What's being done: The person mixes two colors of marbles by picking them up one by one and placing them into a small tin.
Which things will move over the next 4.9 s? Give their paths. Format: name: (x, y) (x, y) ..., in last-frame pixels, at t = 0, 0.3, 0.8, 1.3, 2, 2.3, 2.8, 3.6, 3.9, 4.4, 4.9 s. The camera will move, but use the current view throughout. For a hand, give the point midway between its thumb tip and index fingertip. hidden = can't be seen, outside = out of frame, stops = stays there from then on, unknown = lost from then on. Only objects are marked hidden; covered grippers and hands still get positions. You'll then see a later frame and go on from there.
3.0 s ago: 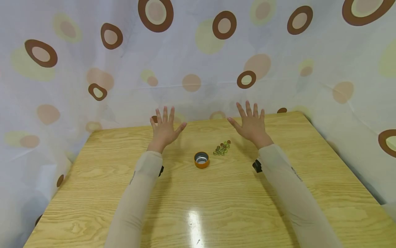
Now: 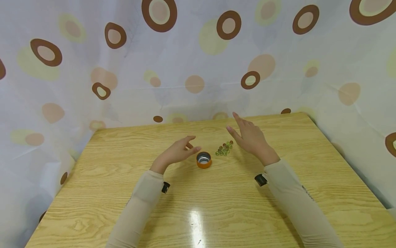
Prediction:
left hand: (203, 141) (202, 145) (205, 154) (208, 156) stops

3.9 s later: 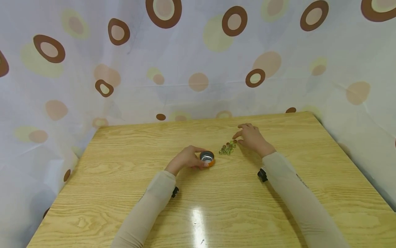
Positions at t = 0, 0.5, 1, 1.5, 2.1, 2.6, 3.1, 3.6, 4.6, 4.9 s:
brown glass marble: (235, 141) (235, 140) (235, 140) (235, 138) (223, 139) (213, 145) (209, 150) (206, 155) hidden hidden
right hand: (238, 140) (237, 140) (238, 140) (238, 137) (227, 138) (217, 145) (213, 149) (212, 154) (227, 143) (225, 147)

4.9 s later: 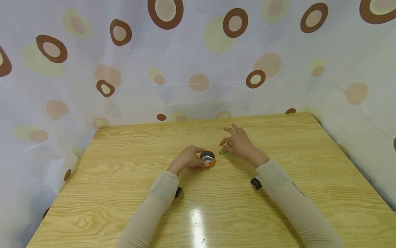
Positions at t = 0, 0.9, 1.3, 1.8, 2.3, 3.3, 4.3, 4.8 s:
green glass marble: (220, 153) (220, 152) (219, 151) (213, 150) (209, 154) hidden hidden hidden
right hand: (225, 147) (224, 152) (222, 151) (217, 150) (213, 154) (221, 148) (238, 144) (238, 146)

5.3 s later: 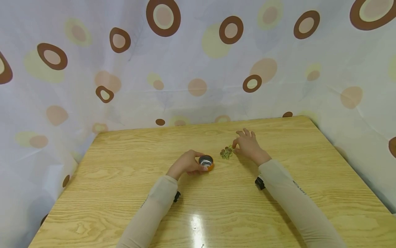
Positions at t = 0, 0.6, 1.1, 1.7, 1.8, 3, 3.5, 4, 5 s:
green glass marble: (233, 149) (234, 148) (226, 148) (211, 152) (209, 154) hidden hidden hidden hidden
right hand: (236, 149) (237, 148) (230, 148) (216, 152) (214, 154) (233, 140) (233, 143) stops

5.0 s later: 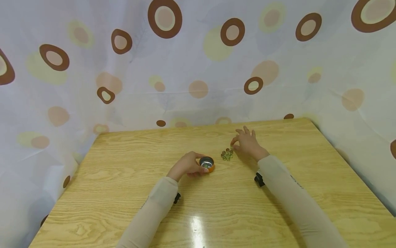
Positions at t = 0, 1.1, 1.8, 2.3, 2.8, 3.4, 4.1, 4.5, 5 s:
green glass marble: (232, 147) (217, 149) (209, 159) hidden hidden hidden hidden hidden hidden
right hand: (235, 146) (222, 149) (214, 159) (215, 156) (227, 147) (234, 147) stops

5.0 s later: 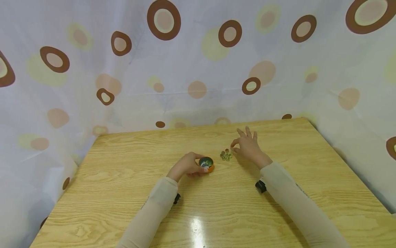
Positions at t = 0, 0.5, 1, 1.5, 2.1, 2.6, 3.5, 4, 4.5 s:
brown glass marble: (231, 149) (221, 151) (209, 158) (204, 160) hidden hidden hidden hidden hidden
right hand: (235, 148) (225, 150) (213, 158) (209, 159) (220, 147) (230, 144) (230, 149) stops

